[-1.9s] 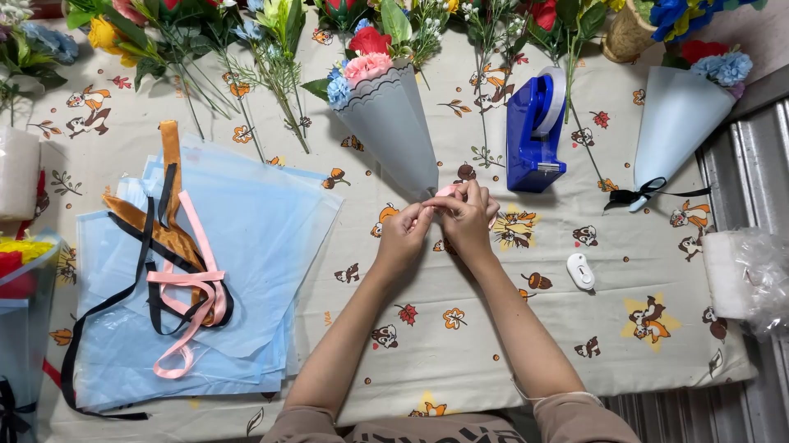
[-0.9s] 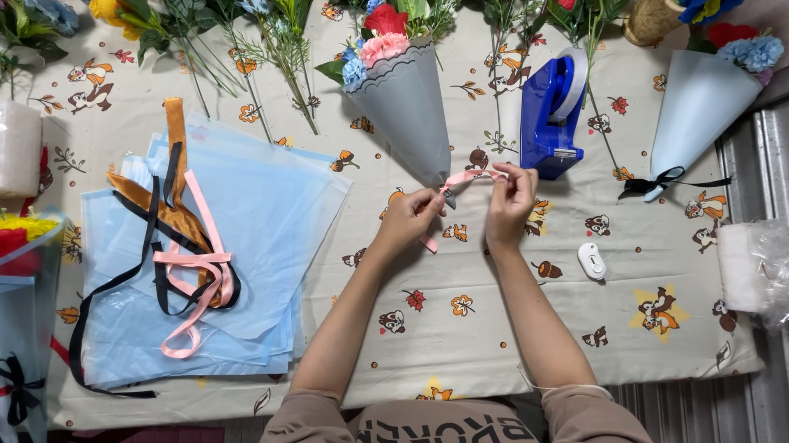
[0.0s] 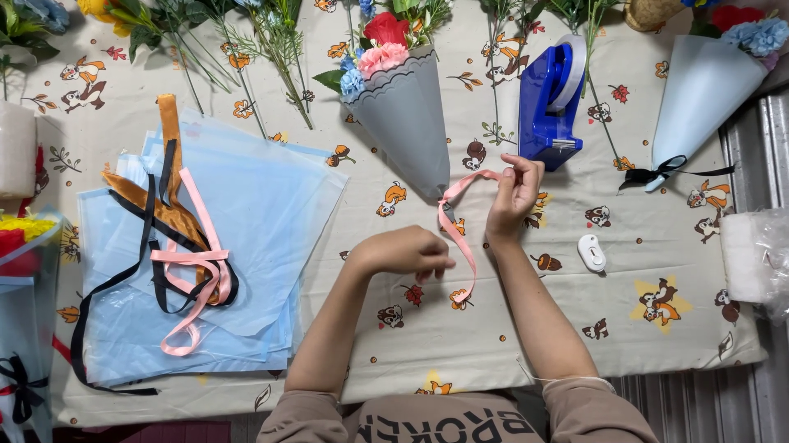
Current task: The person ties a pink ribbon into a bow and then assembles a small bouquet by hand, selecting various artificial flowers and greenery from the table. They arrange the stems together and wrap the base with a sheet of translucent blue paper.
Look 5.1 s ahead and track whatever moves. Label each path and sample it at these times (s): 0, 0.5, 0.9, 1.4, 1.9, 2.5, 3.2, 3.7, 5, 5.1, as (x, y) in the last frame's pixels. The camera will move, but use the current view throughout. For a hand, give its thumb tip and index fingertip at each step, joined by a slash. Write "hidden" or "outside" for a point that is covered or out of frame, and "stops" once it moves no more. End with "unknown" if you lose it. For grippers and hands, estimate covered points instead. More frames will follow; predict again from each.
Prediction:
bouquet in grey-blue paper cone with scalloped trim: (398, 106) (399, 108) (390, 100) (391, 100) (392, 100) (393, 100) (393, 97) (391, 96) (399, 90) (400, 90)
pink satin ribbon: (446, 201) (446, 204) (428, 206) (418, 205) (414, 206) (417, 204) (422, 201) (425, 198) (440, 181) (441, 182)
left hand: (449, 264)/(439, 279) (439, 214)/(431, 221) (415, 208)/(412, 210) (408, 218)/(404, 214) (391, 256)/(382, 243) (416, 212)/(404, 202) (417, 218)/(422, 214) (425, 205)/(429, 197) (439, 182)/(441, 182) (439, 184)/(441, 183)
right hand: (510, 169)/(503, 158) (471, 187)/(455, 188) (437, 200)/(428, 190) (440, 199)/(424, 197) (441, 198)/(424, 197) (436, 197)/(423, 195) (438, 195)/(425, 194) (436, 198)/(426, 191) (451, 186)/(448, 180) (452, 187)/(449, 181)

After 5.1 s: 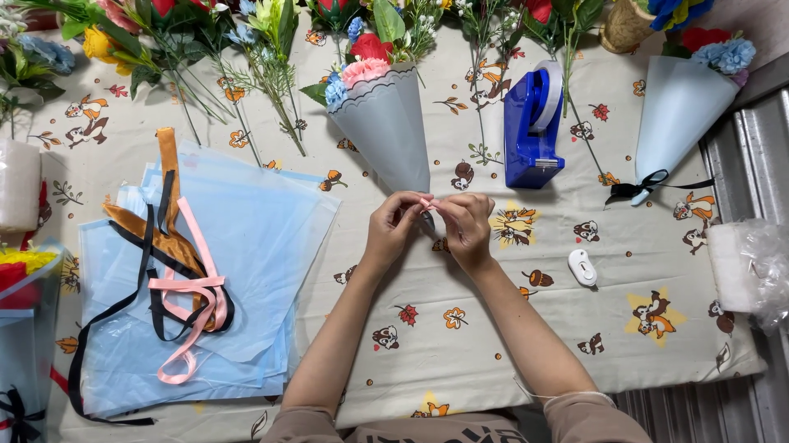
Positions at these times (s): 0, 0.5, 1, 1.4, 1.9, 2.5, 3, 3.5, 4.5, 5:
left hand: (425, 204)/(427, 204) (431, 208)/(433, 208) (425, 209)/(429, 208) (422, 204)/(424, 204) (419, 202)/(422, 202) (420, 203)/(422, 200) (429, 209)/(425, 203) (409, 199)/(407, 196) (423, 203)/(421, 196) (416, 201)/(422, 192)
right hand: (437, 207)/(433, 202) (440, 207)/(442, 199) (432, 211)/(431, 207) (429, 211)/(428, 210) (429, 214)/(428, 195) (423, 214)/(431, 206) (433, 204)/(442, 205) (410, 237)/(418, 227) (427, 208)/(427, 205) (436, 206)/(434, 205)

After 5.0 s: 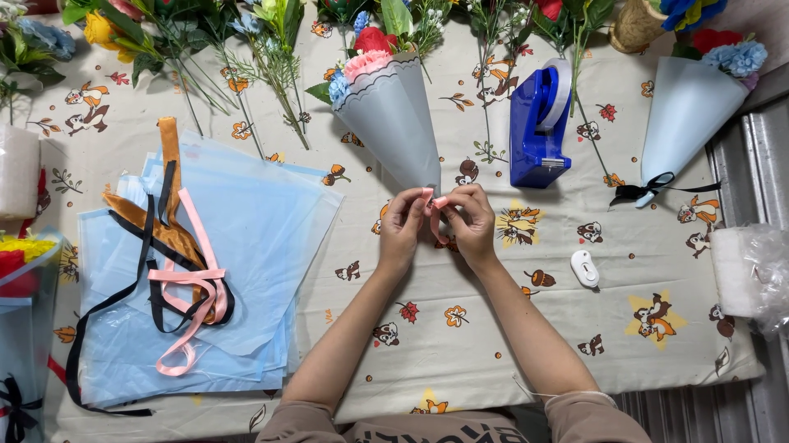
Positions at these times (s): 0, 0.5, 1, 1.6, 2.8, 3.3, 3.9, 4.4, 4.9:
left hand: (423, 197)/(429, 188) (425, 204)/(436, 195) (438, 214)/(439, 192) (423, 196)/(432, 195) (430, 201)/(435, 203) (436, 203)/(439, 203) (435, 205)/(434, 203) (423, 198)/(418, 197) (423, 197)/(416, 196)
right hand: (442, 202)/(440, 202) (437, 206)/(436, 203) (439, 205)/(437, 200) (422, 216)/(439, 195) (437, 202)/(430, 197) (448, 198)/(443, 205) (444, 199)/(438, 206) (435, 205)/(437, 201) (435, 210)/(435, 204)

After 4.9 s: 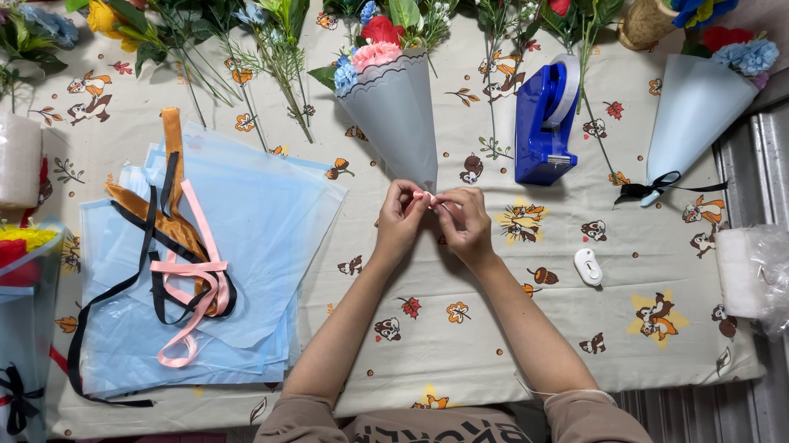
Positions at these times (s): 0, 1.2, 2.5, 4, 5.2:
pink satin ribbon: (428, 198) (433, 202) (441, 199) (448, 202) (440, 204)
left hand: (427, 192)/(420, 190) (435, 202)/(433, 199) (444, 206)/(436, 205) (434, 216)/(425, 220) (433, 213)/(422, 208)
right hand: (438, 205)/(439, 198) (442, 199)/(438, 192) (445, 197)/(450, 202) (466, 179)/(465, 183) (485, 202)/(470, 206)

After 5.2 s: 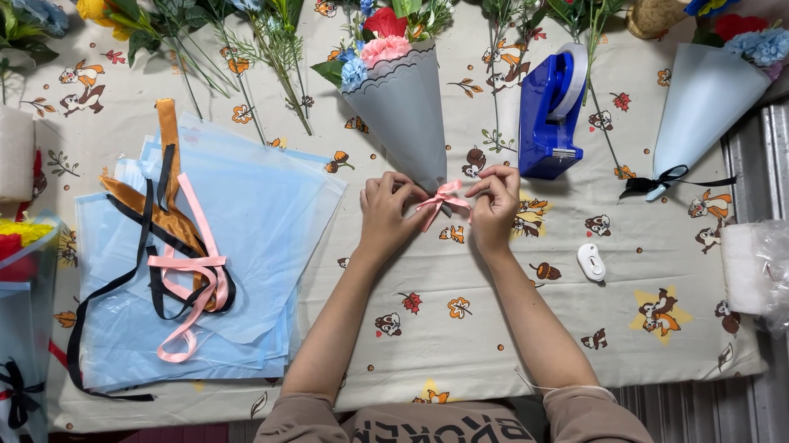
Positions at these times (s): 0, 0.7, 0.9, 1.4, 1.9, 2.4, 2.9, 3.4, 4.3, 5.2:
left hand: (434, 207)/(423, 202) (423, 207)/(426, 193) (419, 202)/(420, 189) (413, 202)/(424, 193) (434, 207)/(427, 198) (426, 208)/(423, 198) (435, 214)/(427, 210) (432, 211)/(425, 207) (426, 202)/(420, 209) (417, 188)/(411, 187)
right hand: (488, 195)/(472, 200) (460, 192)/(446, 195) (429, 200)/(431, 192) (439, 192)/(440, 198) (437, 192)/(440, 197) (443, 188)/(439, 193) (476, 193)/(467, 186) (453, 196)/(454, 168) (462, 183)/(468, 169) (424, 212)/(427, 212)

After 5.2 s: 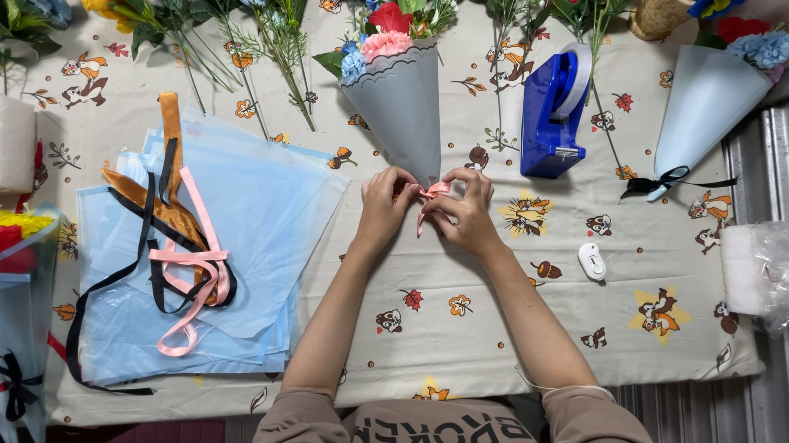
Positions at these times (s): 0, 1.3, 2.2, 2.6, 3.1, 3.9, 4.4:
bouquet in grey-blue paper cone with scalloped trim: (397, 92) (397, 93) (397, 96) (399, 95) (397, 86) (405, 115) (411, 126)
pink satin ribbon: (430, 193) (429, 195) (428, 198) (429, 197) (430, 188) (464, 211) (508, 211)
left hand: (420, 186)/(414, 184) (415, 189)/(411, 175) (397, 173)/(397, 169) (386, 167)/(393, 165) (383, 165)/(392, 165) (350, 159)/(369, 160) (346, 160)/(364, 161)
right hand: (427, 210)/(429, 210) (446, 182)/(456, 170) (433, 208)/(444, 215) (432, 209)/(447, 199) (432, 192)/(431, 196) (445, 225)/(444, 219) (498, 223)/(491, 219)

